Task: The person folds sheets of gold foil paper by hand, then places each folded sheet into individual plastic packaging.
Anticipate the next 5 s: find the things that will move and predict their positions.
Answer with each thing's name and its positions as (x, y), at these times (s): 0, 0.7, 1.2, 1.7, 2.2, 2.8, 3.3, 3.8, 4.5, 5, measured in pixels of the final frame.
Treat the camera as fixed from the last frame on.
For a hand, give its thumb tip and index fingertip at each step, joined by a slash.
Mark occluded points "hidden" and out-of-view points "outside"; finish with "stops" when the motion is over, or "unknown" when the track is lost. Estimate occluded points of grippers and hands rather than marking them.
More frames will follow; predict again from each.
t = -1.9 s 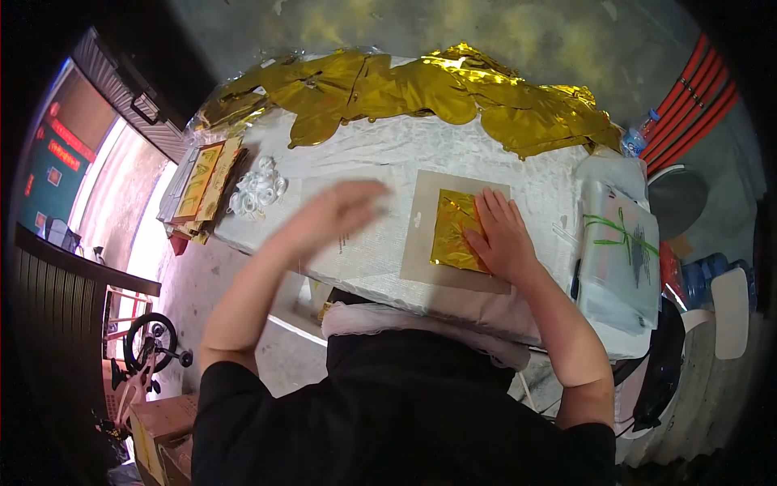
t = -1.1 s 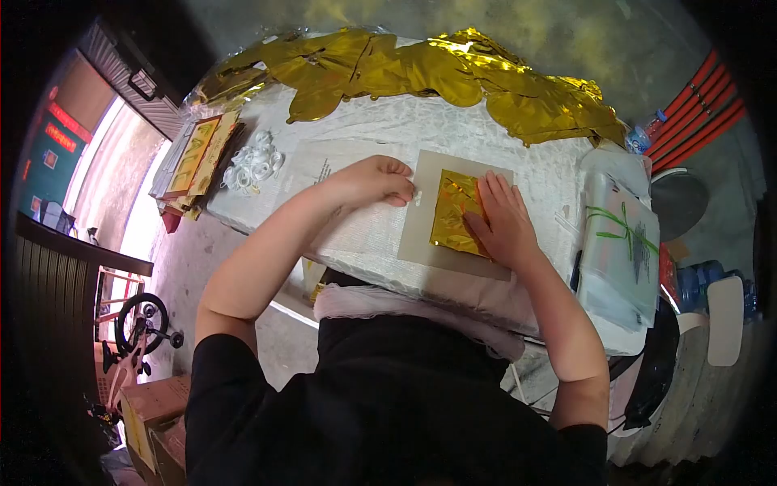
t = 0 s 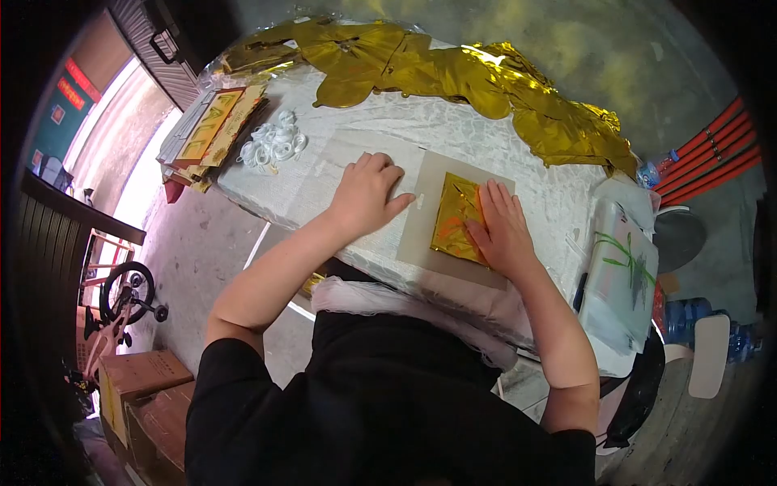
clear plastic bag with printed warning: (362, 190) (364, 190) (363, 190) (368, 190) (366, 189) (382, 193) (385, 193) (398, 199) stops
left hand: (408, 197)/(398, 178) (398, 188)/(417, 176) (404, 175)/(403, 167) (414, 188)/(413, 183) (398, 215)/(403, 194) (418, 223)/(417, 206) (433, 202)/(427, 189) (444, 220)/(445, 205) (447, 219)/(446, 203) (451, 232)/(448, 208)

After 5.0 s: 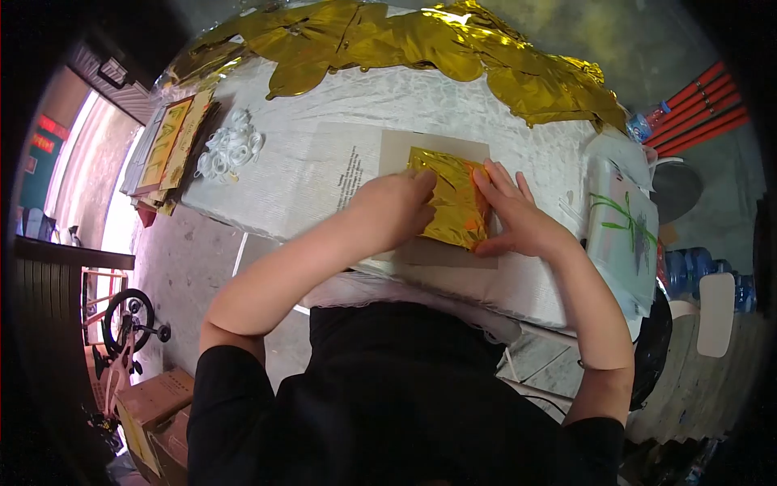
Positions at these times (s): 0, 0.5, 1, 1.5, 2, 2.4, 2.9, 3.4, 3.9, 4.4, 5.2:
folded gold foil sheet: hidden (444, 200) (452, 206) (450, 204) (420, 201) (383, 191) (381, 193) (395, 195) (389, 194) (385, 186) (382, 186)
gray cardboard backing card: hidden (435, 200) (435, 201) (433, 200) (405, 196) (369, 189) (363, 188) (389, 190) (388, 190) (383, 183) (381, 183)
clear plastic bag with printed warning: (370, 187) (369, 193) (377, 191) (376, 192) (382, 192) (364, 189) (364, 189) (390, 191) (388, 190) (382, 183) (381, 183)
left hand: (431, 214)/(425, 187) (432, 232)/(430, 171) (434, 243)/(433, 177) (442, 239)/(433, 171) (444, 235)/(436, 169) (442, 231)/(435, 162) (408, 229)/(398, 168) (385, 245)/(415, 203) (413, 287)/(426, 256) (405, 281)/(422, 254) (341, 127)/(331, 131)

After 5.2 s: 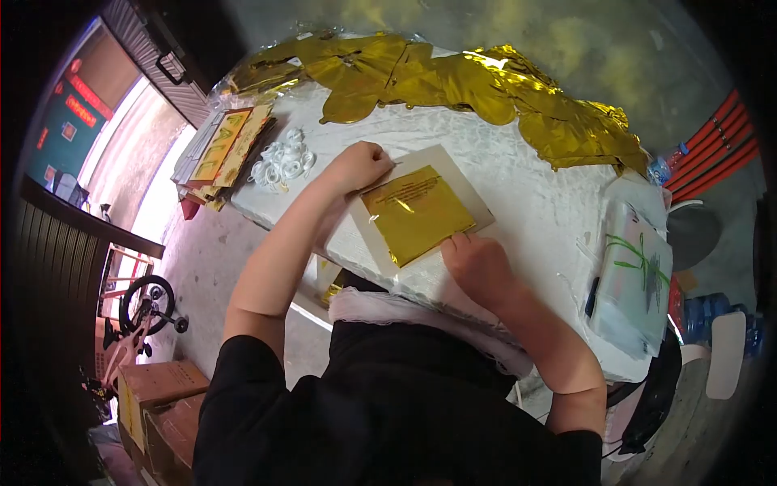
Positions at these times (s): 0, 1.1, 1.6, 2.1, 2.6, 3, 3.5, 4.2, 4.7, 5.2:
folded gold foil sheet: (418, 214) (463, 233) (468, 236) (461, 230) (481, 227) (476, 225) (465, 226) (462, 228) stops
gray cardboard backing card: (416, 211) (466, 227) (472, 233) (464, 225) (486, 225) (481, 223) (470, 223) (465, 226) stops
clear plastic bag with printed warning: (416, 211) (466, 227) (472, 233) (464, 225) (486, 225) (481, 223) (470, 223) (465, 226) stops
left hand: (386, 158)/(377, 160) (459, 171)/(448, 170) (442, 315)/(455, 305) (447, 313)/(466, 299) (492, 275)/(503, 259) (495, 270)/(499, 260) (490, 264)/(497, 258) (493, 259)/(495, 252) (490, 268)/(489, 262) (488, 271)/(488, 266)
right hand: (455, 256)/(456, 255) (521, 179)/(523, 184) (487, 285)/(495, 276) (471, 281)/(478, 280) (596, 259)/(597, 252) (595, 255)/(594, 255) (584, 256)/(582, 254) (524, 298)/(525, 294) (513, 294)/(523, 283) (511, 277)/(521, 277)

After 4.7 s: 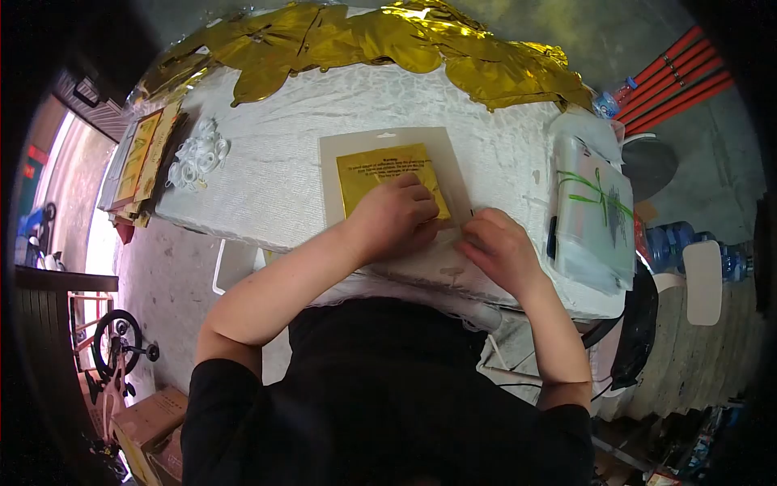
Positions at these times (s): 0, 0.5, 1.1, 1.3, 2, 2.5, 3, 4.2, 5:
folded gold foil sheet: (390, 187) (389, 188) (386, 190) (385, 189) (390, 187) (398, 186) (379, 202) (375, 202) (390, 149)
gray cardboard backing card: (392, 183) (392, 185) (386, 184) (385, 183) (391, 180) (401, 182) (383, 196) (379, 186) (398, 133)
clear plastic bag with printed warning: (392, 183) (392, 185) (386, 184) (385, 183) (391, 180) (401, 182) (383, 196) (379, 186) (398, 133)
left hand: (433, 223)/(430, 218) (431, 227)/(429, 222) (370, 209)/(384, 191) (370, 210)/(384, 191) (372, 209)/(387, 190) (363, 262)/(383, 234) (347, 254)/(348, 248) (325, 254)/(321, 228) (330, 169)/(332, 160)
right hand: (464, 248)/(472, 234) (459, 230)/(470, 228) (396, 263)/(398, 252) (390, 258)/(392, 250) (600, 222)/(603, 221) (512, 285)/(525, 281) (458, 261)/(453, 242) (453, 221)/(463, 219) (455, 184)/(450, 177)

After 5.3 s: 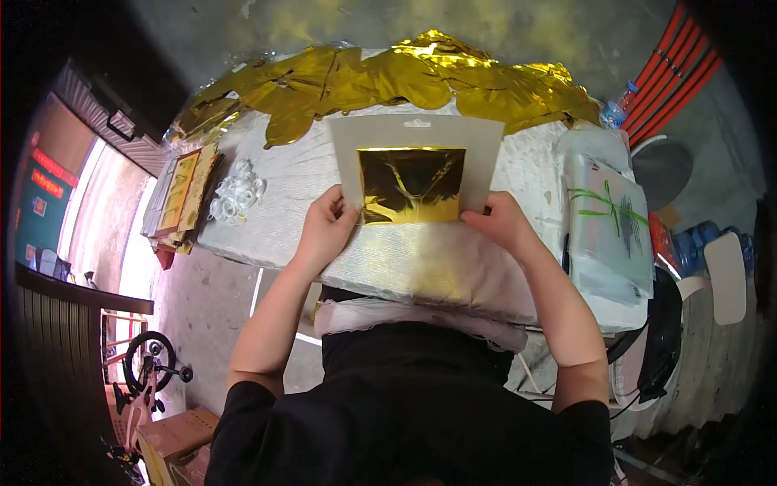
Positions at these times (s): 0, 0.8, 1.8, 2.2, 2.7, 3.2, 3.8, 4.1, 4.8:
folded gold foil sheet: (412, 185) (219, 299) (315, 289) (319, 294) stops
gray cardboard backing card: (414, 169) (224, 297) (308, 286) (314, 295) stops
clear plastic bag with printed warning: (414, 169) (224, 297) (308, 286) (314, 295) stops
left hand: (357, 207)/(360, 193) (210, 305)/(220, 297) (309, 298)/(312, 298) (346, 288)/(343, 273) (332, 236)/(332, 241) (289, 149)/(288, 144) (375, 313)/(378, 311) (367, 311)/(369, 307) (393, 314)/(393, 314)
right hand: (465, 217)/(467, 210) (420, 229)/(414, 227) (420, 217)/(413, 218) (434, 199)/(429, 193) (423, 207)/(420, 201) (418, 209)/(416, 201) (471, 194)/(474, 174) (498, 287)/(501, 277) (419, 317)/(420, 316)

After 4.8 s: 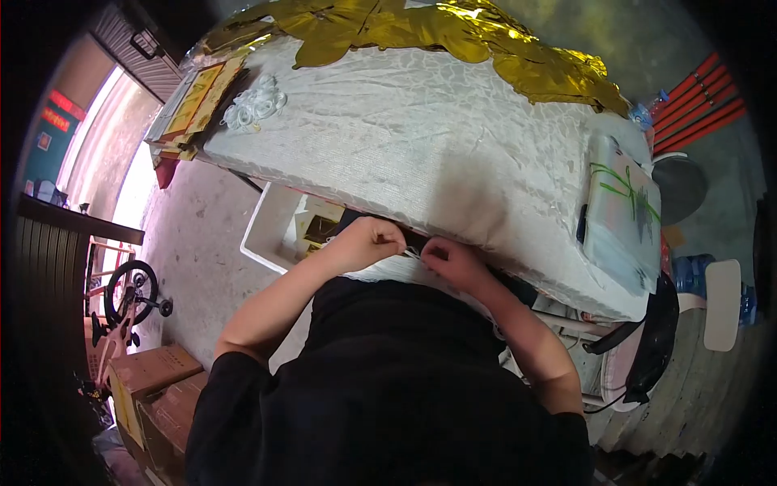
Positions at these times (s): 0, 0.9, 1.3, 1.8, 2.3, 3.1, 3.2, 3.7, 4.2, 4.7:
white string strand: (413, 253) (451, 138) (489, 137) (462, 104) outside outside outside (492, 134) (490, 118) (511, 130)
left hand: (399, 248)/(399, 249) (480, 161)/(492, 152) (459, 133)/(461, 141) (451, 68)/(447, 80) outside outside outside outside/(369, 6) (481, 125)/(492, 122) (504, 145)/(491, 159)
right hand: (423, 259)/(424, 259) (469, 124)/(472, 147) (521, 101)/(521, 123) (515, 113)/(512, 129) outside (684, 230)/(680, 250) (654, 273)/(647, 286) (586, 221)/(572, 201) (502, 123)/(490, 144) (519, 125)/(502, 128)

